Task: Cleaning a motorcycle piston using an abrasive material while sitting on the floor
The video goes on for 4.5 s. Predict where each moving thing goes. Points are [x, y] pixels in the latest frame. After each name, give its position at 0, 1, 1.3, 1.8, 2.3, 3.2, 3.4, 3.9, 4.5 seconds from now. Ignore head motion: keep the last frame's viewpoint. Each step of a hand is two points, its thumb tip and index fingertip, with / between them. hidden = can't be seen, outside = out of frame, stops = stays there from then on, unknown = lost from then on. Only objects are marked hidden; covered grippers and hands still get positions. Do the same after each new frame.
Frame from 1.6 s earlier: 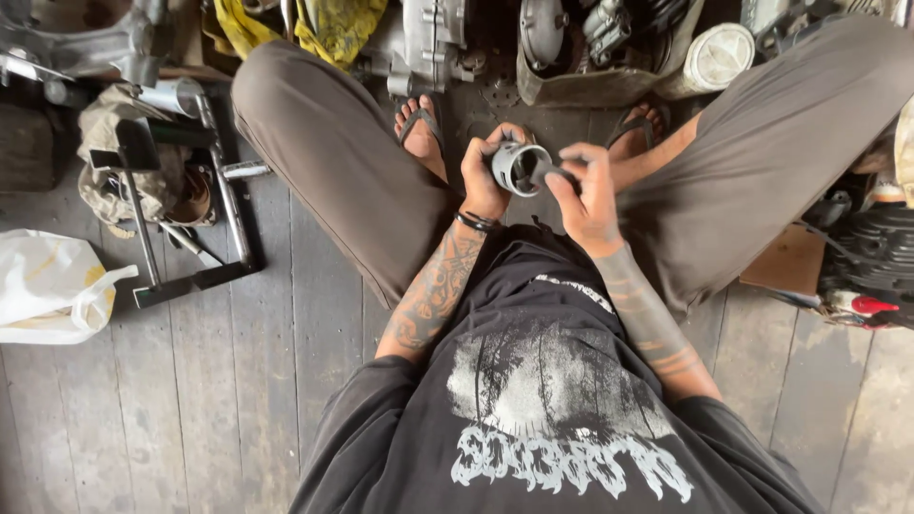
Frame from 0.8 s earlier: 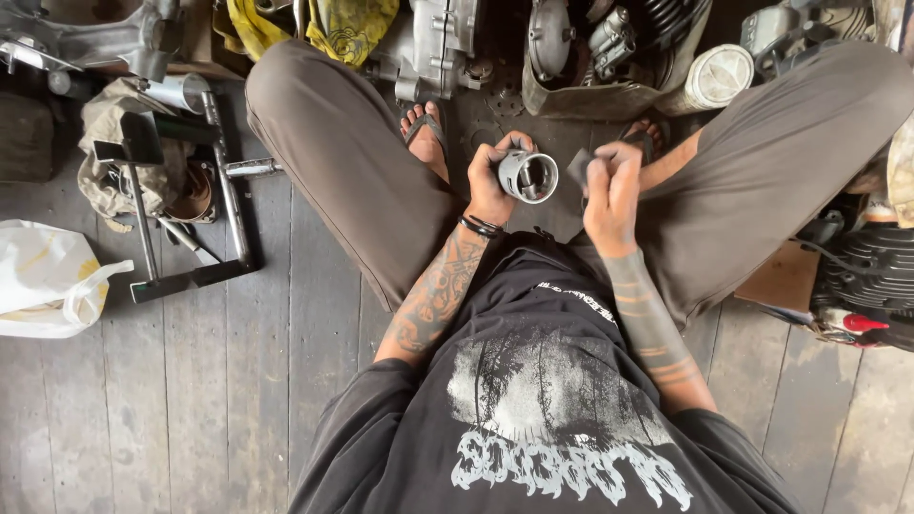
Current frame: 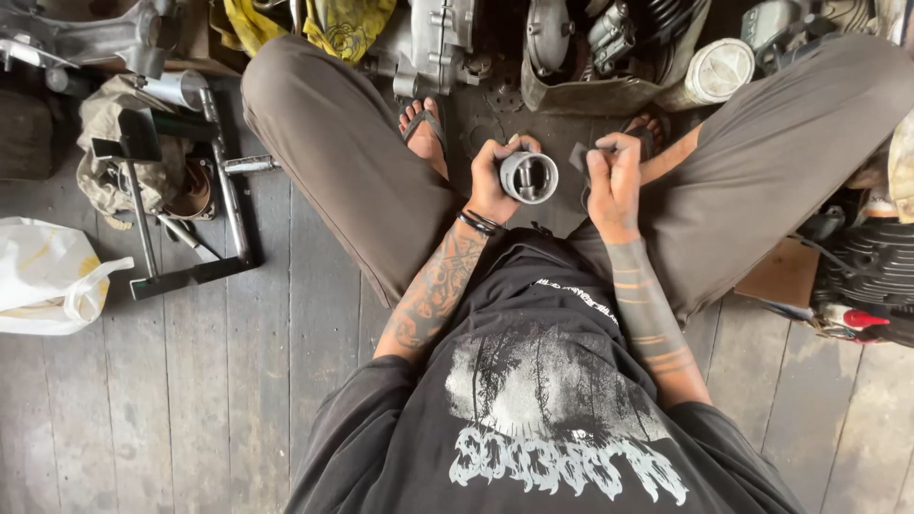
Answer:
silver metal piston: [528, 176] [534, 167] [534, 164] [535, 161] [537, 160] [538, 163] [532, 163] stops
dark gray folded sandpaper: [580, 158] [578, 171] [573, 174] [577, 172] [593, 168] [578, 169] [558, 186] [559, 190] [585, 168]
left hand: [506, 151]/[534, 150] [511, 148]/[536, 146] [513, 141]/[533, 140] [516, 133]/[534, 145] [514, 131]/[536, 140] [513, 134]/[535, 139] [513, 135]/[534, 140] stops
right hand: [594, 150]/[598, 145] [578, 162]/[583, 156] [566, 170]/[571, 165] [571, 167]/[579, 162] [576, 157]/[589, 155] [558, 175]/[580, 163] [531, 207]/[559, 186] [538, 203]/[555, 183] [599, 167]/[599, 177]

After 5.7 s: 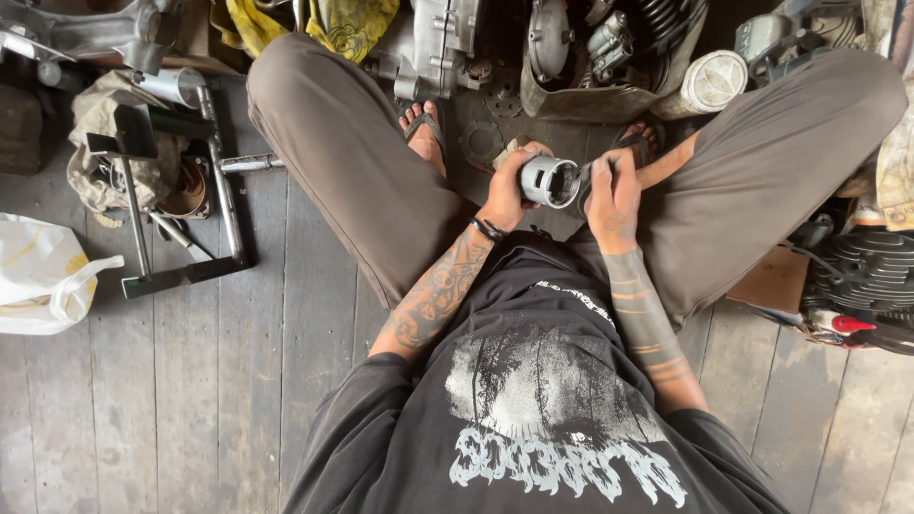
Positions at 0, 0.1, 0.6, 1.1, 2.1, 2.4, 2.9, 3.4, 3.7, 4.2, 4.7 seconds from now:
silver metal piston: [548, 181] [546, 184] [551, 197] [554, 199] [550, 201] [547, 201] [550, 202] [552, 200] [549, 199] [546, 197] [541, 198]
dark gray folded sandpaper: [587, 183] [579, 187] [592, 178] [588, 175] [571, 189] [575, 186] [575, 178] [583, 172] [581, 168] [573, 179] [564, 186]
left hand: [533, 146]/[552, 154] [534, 150]/[553, 159] [546, 158]/[558, 166] [550, 163]/[561, 172] [552, 164]/[554, 181] [548, 161]/[549, 178] [550, 164]/[552, 181] [550, 162]/[554, 178] [544, 163]/[554, 173] stops
right hand: [601, 161]/[597, 168] [572, 181]/[579, 181] [589, 174]/[598, 172] [590, 165]/[594, 167] [558, 187]/[577, 176] [562, 186]/[577, 174] [566, 174]/[578, 169] [564, 174]/[584, 163] [564, 169]/[585, 159] [555, 176]/[573, 169] [545, 185]/[566, 175]

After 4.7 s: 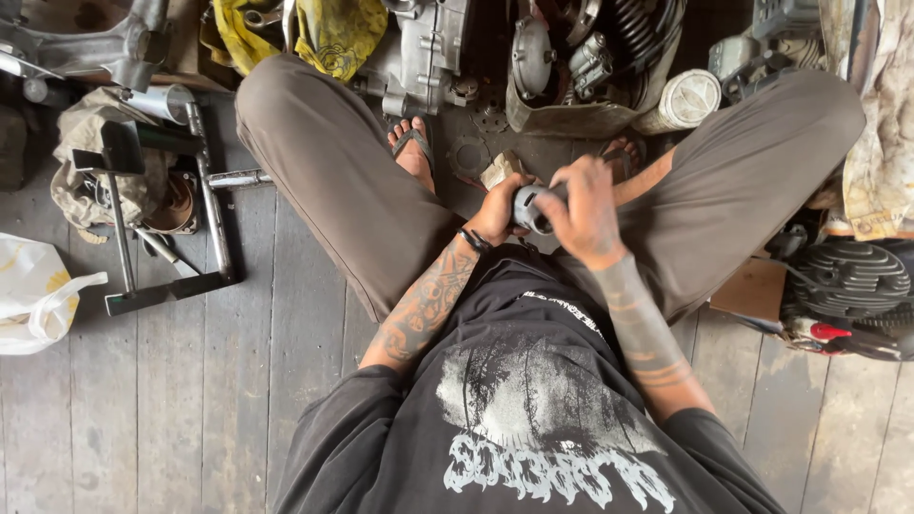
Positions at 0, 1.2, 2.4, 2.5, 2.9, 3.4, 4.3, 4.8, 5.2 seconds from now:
right hand: [535, 196]/[554, 186] [537, 190]/[552, 181] [532, 195]/[549, 180] [526, 204]/[546, 189] [543, 185]/[555, 182] [533, 192]/[550, 182] [539, 193]/[543, 147] [512, 220]/[550, 152] [524, 216]/[542, 149]

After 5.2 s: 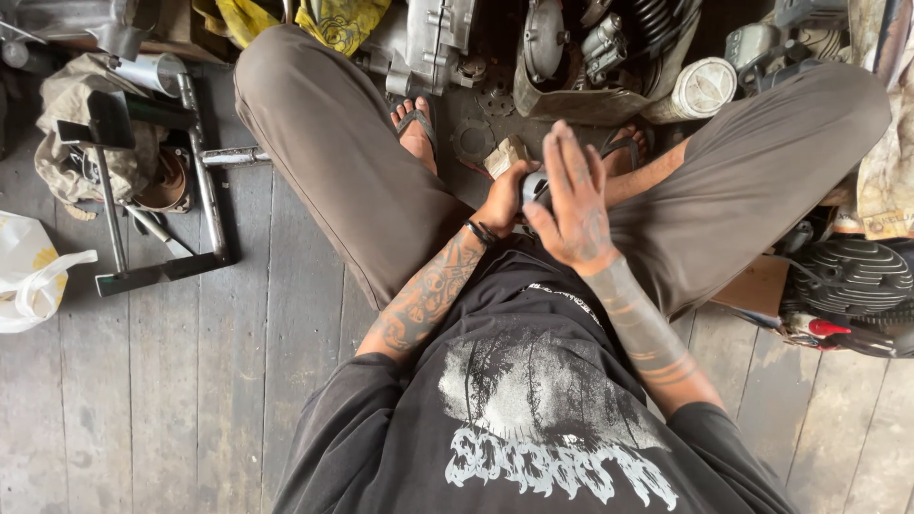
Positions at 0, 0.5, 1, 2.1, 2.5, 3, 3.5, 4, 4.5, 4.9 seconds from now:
right hand: [528, 207]/[548, 137] [541, 190]/[558, 124] [531, 196]/[551, 126] [528, 203]/[543, 134] [544, 184]/[558, 118] [533, 203]/[548, 135] [523, 214]/[540, 146] [534, 204]/[553, 137] [544, 189]/[552, 128] [523, 214]/[534, 147]

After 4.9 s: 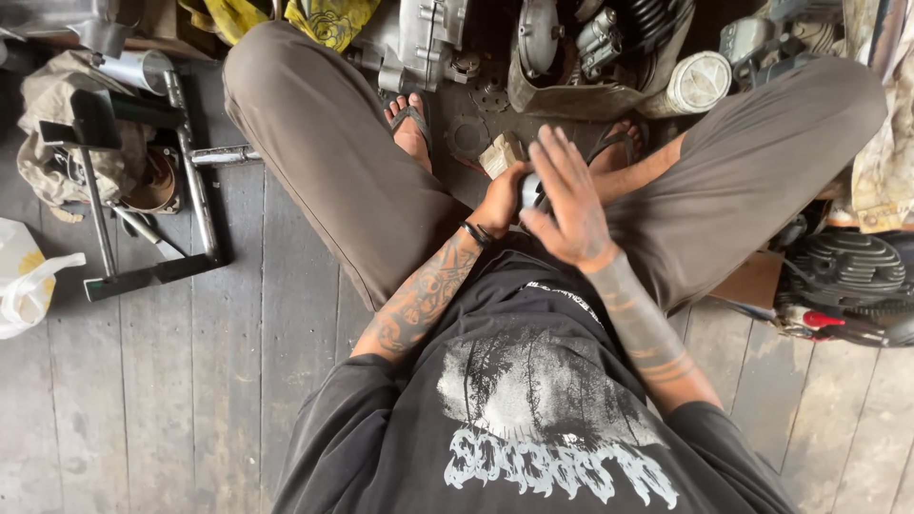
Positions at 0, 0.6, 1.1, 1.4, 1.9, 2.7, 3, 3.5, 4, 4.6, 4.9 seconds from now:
right hand: [521, 211]/[532, 143] [542, 178]/[543, 122] [526, 199]/[530, 137] [530, 196]/[530, 135] [517, 211]/[525, 148] [528, 194]/[536, 129] [517, 203]/[522, 140] [540, 183]/[532, 129] [550, 166]/[526, 127] [542, 174]/[512, 143] [536, 180]/[511, 147]

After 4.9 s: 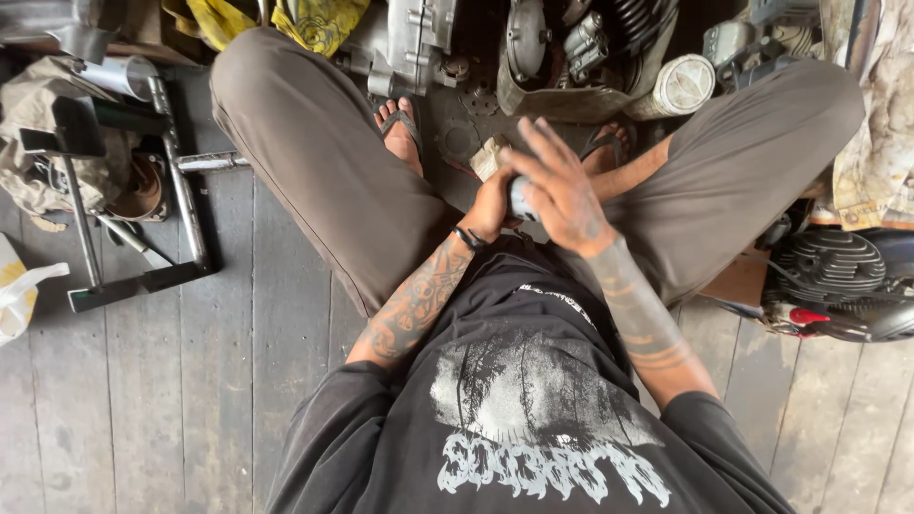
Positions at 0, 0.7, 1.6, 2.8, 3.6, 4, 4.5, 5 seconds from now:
silver metal piston: [523, 197] [528, 194] [530, 193] [519, 200] [524, 192] [539, 168] [532, 153] [513, 155]
dark gray folded sandpaper: hidden hidden hidden hidden [588, 174] [570, 197] [572, 189] [603, 168]
left hand: [521, 161]/[524, 178] [517, 162]/[524, 178] [522, 162]/[528, 175] [515, 163]/[525, 173] [509, 161]/[540, 172] [507, 154]/[531, 147] [518, 159]/[518, 112] [502, 161]/[504, 135]
right hand: [527, 183]/[502, 152] [540, 177]/[506, 151] [538, 170]/[522, 155] [519, 208]/[517, 182] [605, 157]/[587, 148] [593, 172]/[571, 177] [602, 159]/[577, 166] [636, 135]/[613, 145]

